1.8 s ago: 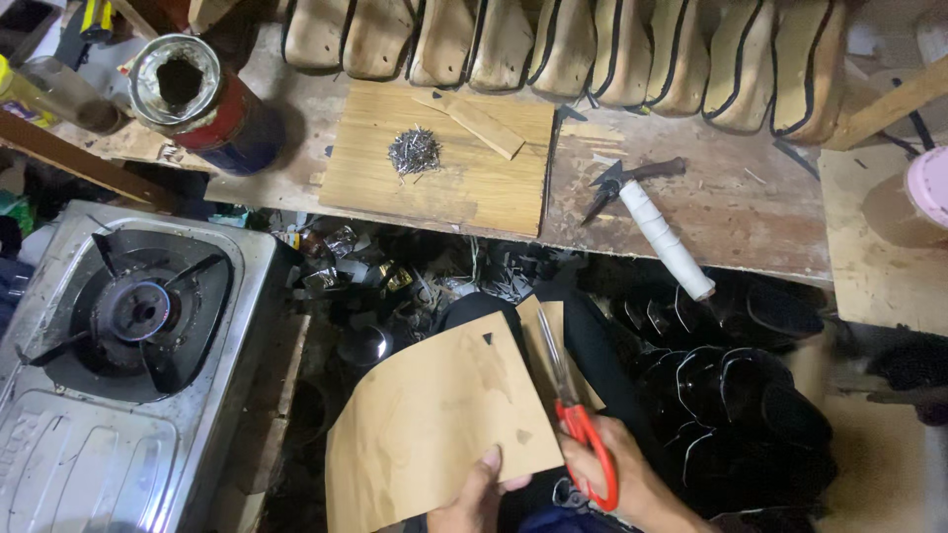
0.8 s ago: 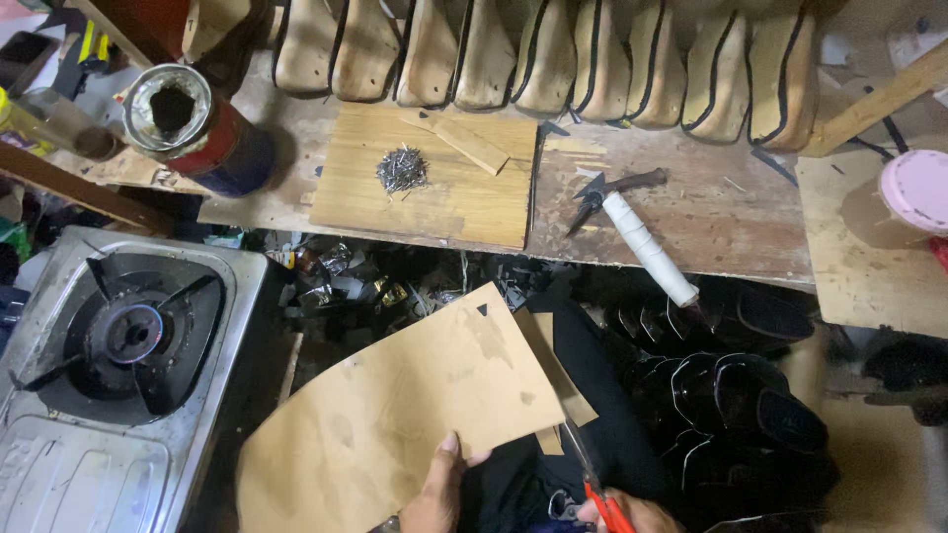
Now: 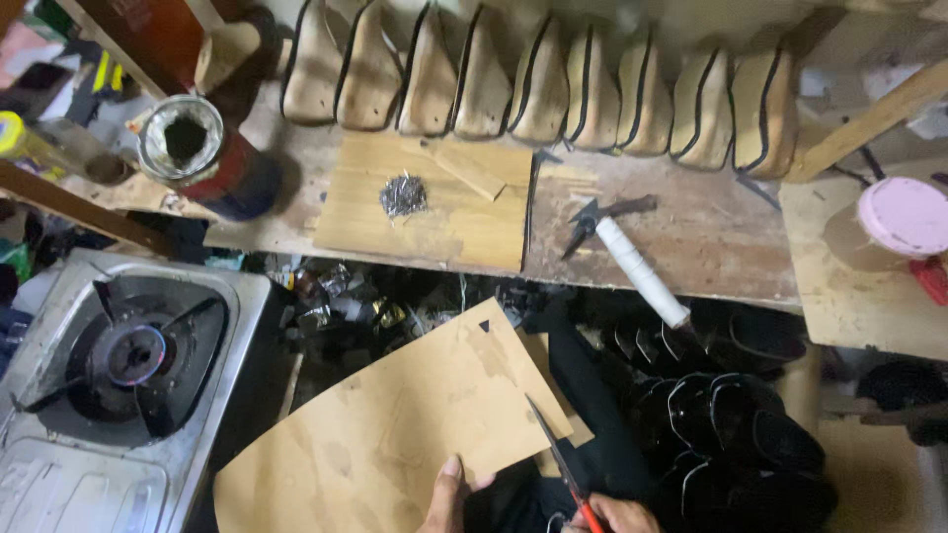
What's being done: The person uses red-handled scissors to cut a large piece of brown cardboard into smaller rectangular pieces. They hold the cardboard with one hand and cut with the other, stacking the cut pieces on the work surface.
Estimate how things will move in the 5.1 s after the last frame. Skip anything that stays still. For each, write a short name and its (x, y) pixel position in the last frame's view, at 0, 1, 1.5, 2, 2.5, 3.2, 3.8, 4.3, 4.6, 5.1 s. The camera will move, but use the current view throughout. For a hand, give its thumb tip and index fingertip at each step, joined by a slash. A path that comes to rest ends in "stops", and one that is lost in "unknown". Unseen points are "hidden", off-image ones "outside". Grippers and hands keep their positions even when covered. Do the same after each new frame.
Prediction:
red-handled scissors: (579, 500) (579, 452) (542, 430) (559, 434) (578, 399) (556, 368) (556, 237) (543, 250) (530, 242) (526, 247)
large brown cardboard sheet: (388, 437) (372, 449) (354, 455) (355, 422) (342, 421) (317, 406) (319, 327) (339, 311) (324, 340) (342, 347)
bunch of long cardboard strips: (560, 392) (560, 392) (560, 392) (560, 392) (560, 392) (530, 370) (495, 178) (504, 154) stops
left hand: (452, 461)/(465, 440) (461, 470)/(476, 459) (457, 470)/(464, 456) (442, 441)/(439, 420) (416, 425)/(428, 407) (396, 412)/(394, 390) (406, 334)/(411, 316) (412, 320)/(404, 298) (403, 341)/(378, 322) (411, 360)/(391, 339)
right hand: (572, 524)/(573, 516) (576, 494)/(583, 496) (526, 459)/(534, 465) (552, 474)/(561, 483) (578, 421)/(592, 402) (540, 401)/(553, 389) (527, 274)/(542, 264) (544, 276)/(562, 262) (534, 273)/(547, 253) (544, 270)/(548, 244)

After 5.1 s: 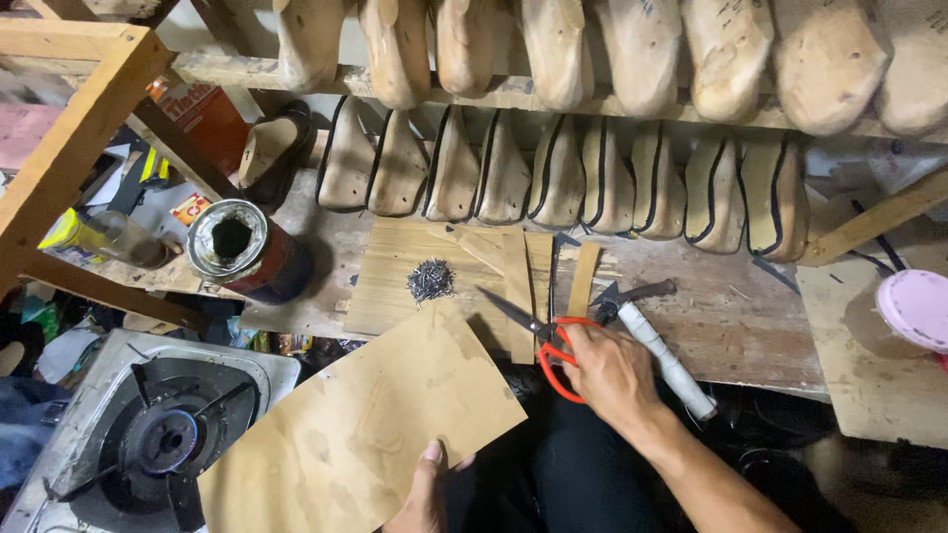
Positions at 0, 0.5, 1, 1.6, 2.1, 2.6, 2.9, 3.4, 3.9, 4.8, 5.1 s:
red-handled scissors: (547, 335) (642, 306) (581, 381) (560, 409) (554, 378) (551, 381) (549, 394) (556, 397) (544, 376) (544, 329) (532, 309)
large brown cardboard sheet: (363, 432) (369, 414) (342, 367) (349, 356) (376, 336) (366, 342) (363, 347) (368, 347) (367, 355) (394, 351) (368, 349)
short cardboard strip: (582, 280) (563, 271) hidden hidden hidden hidden hidden hidden hidden hidden hidden
left hand: (433, 448)/(410, 421) (436, 438)/(402, 402) (444, 365)/(468, 356) (445, 353)/(464, 352) (464, 334)/(488, 340) (462, 336)/(485, 337) (455, 351)/(475, 346) (462, 353)/(474, 350) (466, 358)/(478, 351) (480, 350)/(498, 352) (469, 349)/(488, 351)
right hand: (565, 357)/(568, 333) (592, 318)/(607, 313) (557, 426)/(567, 411) (549, 449)/(558, 428) (542, 413)/(548, 402) (540, 420)/(547, 406) (538, 433)/(547, 416) (543, 431)/(558, 435) (529, 406)/(543, 415) (530, 362)/(531, 364) (512, 335)/(521, 349)

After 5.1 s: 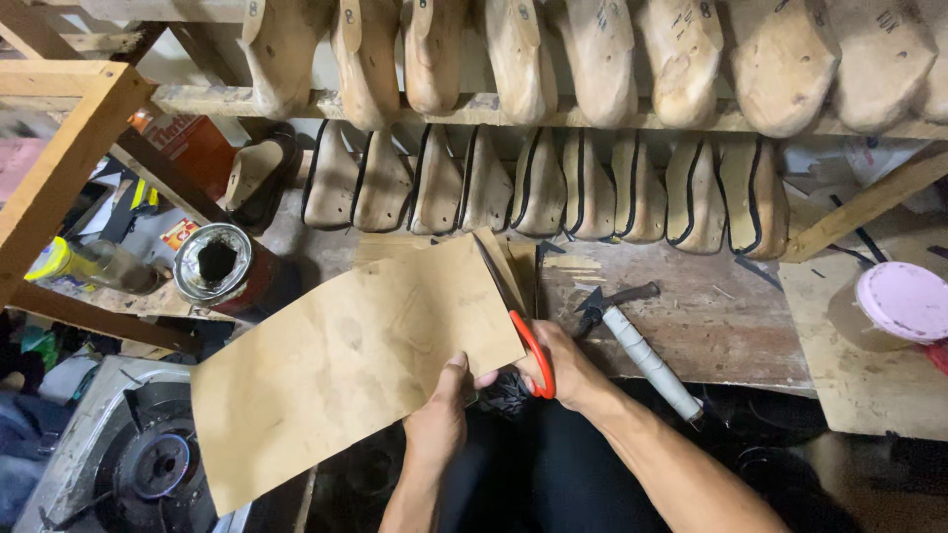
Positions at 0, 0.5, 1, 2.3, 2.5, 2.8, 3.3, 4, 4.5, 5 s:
red-handled scissors: (515, 315) (535, 306) (561, 298) (541, 383) (542, 367) (534, 360) (537, 331) (521, 318) (538, 389) (536, 387)
large brown cardboard sheet: (355, 363) (362, 355) (367, 359) (304, 379) (318, 384) (307, 383) (322, 373) (324, 379) (311, 373) (321, 369)
left hand: (457, 358)/(476, 360) (451, 356)/(469, 352) (446, 369)/(464, 377) (426, 360)/(452, 358) (434, 369)/(462, 382) (431, 367)/(469, 376) (436, 369)/(461, 364) (430, 369)/(454, 366) (432, 343)/(456, 343) (437, 347)/(455, 344)
right hand: (496, 342)/(507, 356) (516, 334)/(516, 334) (541, 336)/(550, 334) (529, 413)/(545, 421) (523, 393)/(532, 402) (516, 386)/(534, 400) (527, 365)/(533, 371) (507, 348)/(506, 348) (525, 422)/(530, 408) (526, 417)/(538, 421)

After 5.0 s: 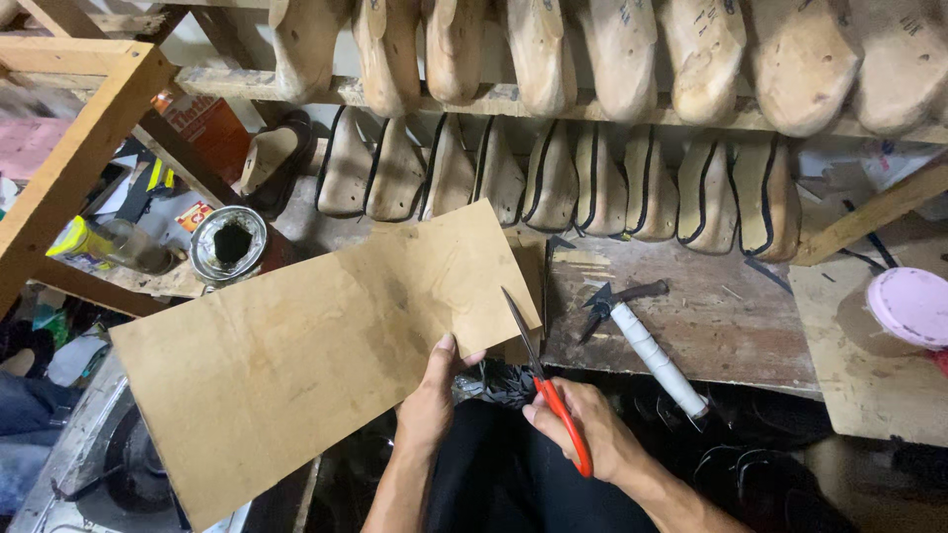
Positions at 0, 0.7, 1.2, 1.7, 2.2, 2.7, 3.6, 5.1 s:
red-handled scissors: (542, 382) (537, 361) (542, 320) (539, 366) (533, 388) (531, 389) (536, 342) (541, 388)
large brown cardboard sheet: (329, 355) (335, 363) (369, 352) (317, 357) (329, 359) (329, 360) (367, 359) (358, 351)
left hand: (444, 339)/(462, 337) (452, 355)/(477, 355) (471, 367)/(491, 359) (434, 337)/(454, 331) (456, 336)/(476, 335) (455, 338)/(471, 332) (480, 362)/(500, 353) (437, 354)/(454, 357)
right hand: (531, 411)/(542, 415) (517, 386)/(533, 399) (519, 346)/(520, 352) (524, 393)/(530, 396) (518, 420)/(525, 405) (516, 417)/(530, 423) (522, 375)/(530, 379) (526, 420)/(533, 403)

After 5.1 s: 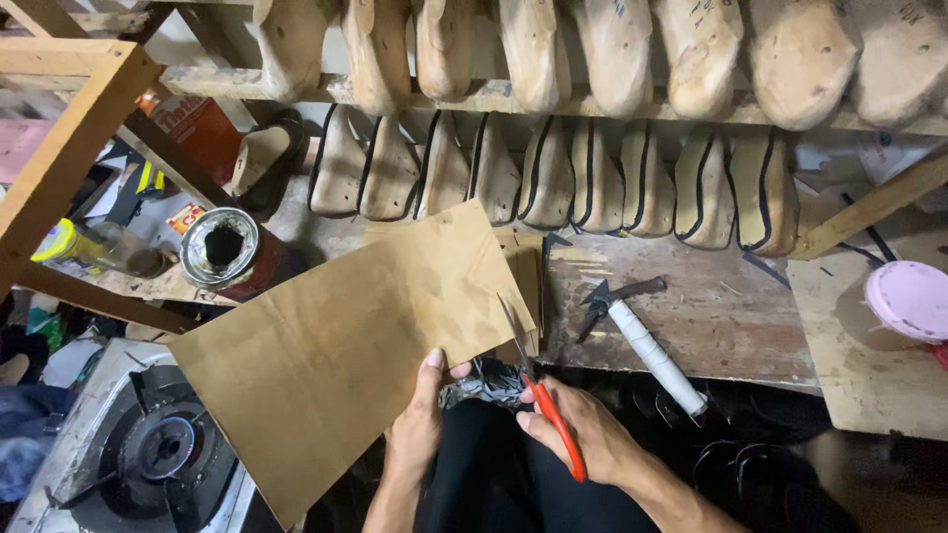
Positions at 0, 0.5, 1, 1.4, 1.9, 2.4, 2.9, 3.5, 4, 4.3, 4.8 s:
red-handled scissors: (538, 386) (540, 389) (537, 370) (543, 343) (530, 333) (536, 394) (533, 392) (529, 372) (531, 333) (533, 336) (560, 315)
large brown cardboard sheet: (353, 352) (355, 349) (376, 356) (387, 356) (367, 356) (365, 343) (372, 344) (378, 352) (400, 359) (388, 355) (434, 347)
left hand: (432, 355)/(450, 357) (432, 354)/(446, 353) (448, 366)/(466, 370) (454, 374)/(472, 373) (442, 367)/(457, 361) (451, 342)/(469, 344) (453, 349)/(468, 345) (462, 365)/(482, 363) (482, 379)/(496, 367) (466, 372)/(469, 355) (443, 393)/(443, 375)
right hand: (524, 419)/(530, 402) (523, 416)/(536, 419) (518, 394)/(532, 399) (527, 376)/(532, 382) (514, 361)/(513, 354) (522, 427)/(528, 411) (519, 421)/(531, 422) (514, 401)/(527, 408) (510, 360)/(515, 365) (519, 358)/(526, 367) (541, 346)/(546, 347)

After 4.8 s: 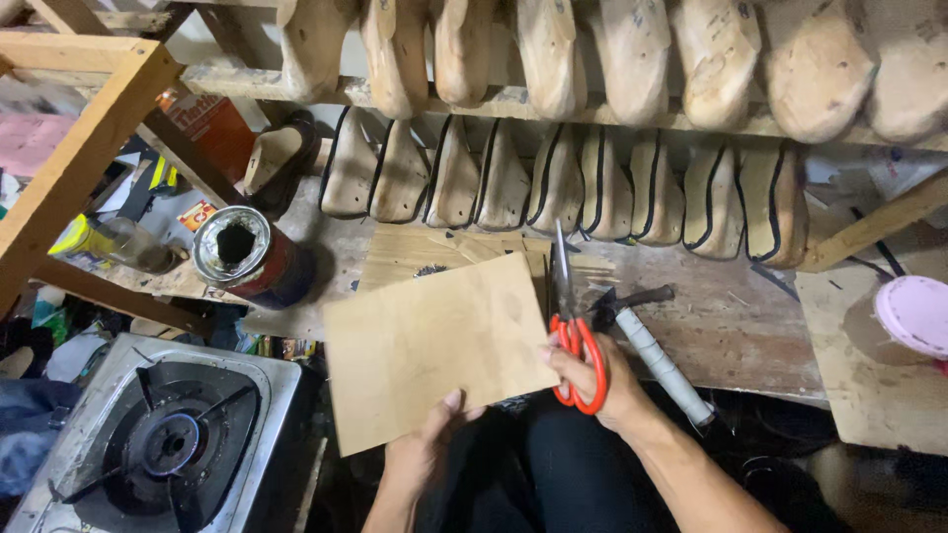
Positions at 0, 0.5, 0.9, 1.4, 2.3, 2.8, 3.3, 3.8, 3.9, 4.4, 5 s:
red-handled scissors: (567, 323) (545, 405) (541, 402) (536, 377) (538, 344) (536, 333) (530, 393) (533, 396) (535, 400) (535, 373) (542, 334)
large brown cardboard sheet: (440, 352) (386, 335) (397, 339) (416, 346) (435, 355) (416, 336) (393, 325) (405, 331) (407, 330) (433, 331) (451, 340)
left hand: (448, 398)/(448, 380) (428, 371)/(455, 388) (433, 373)/(456, 376) (444, 382)/(455, 386) (460, 395)/(466, 380) (446, 377)/(459, 378) (436, 355)/(445, 352) (446, 360)/(451, 356) (445, 361)/(446, 351) (463, 366)/(472, 362) (485, 379)/(487, 359)
right hand: (547, 354)/(552, 355) (530, 436)/(539, 422) (526, 430)/(535, 421) (520, 405)/(525, 403) (522, 370)/(525, 377) (518, 358)/(522, 356) (520, 426)/(526, 415) (521, 429)/(529, 424) (523, 430)/(536, 433) (517, 395)/(530, 399) (526, 358)/(526, 362)

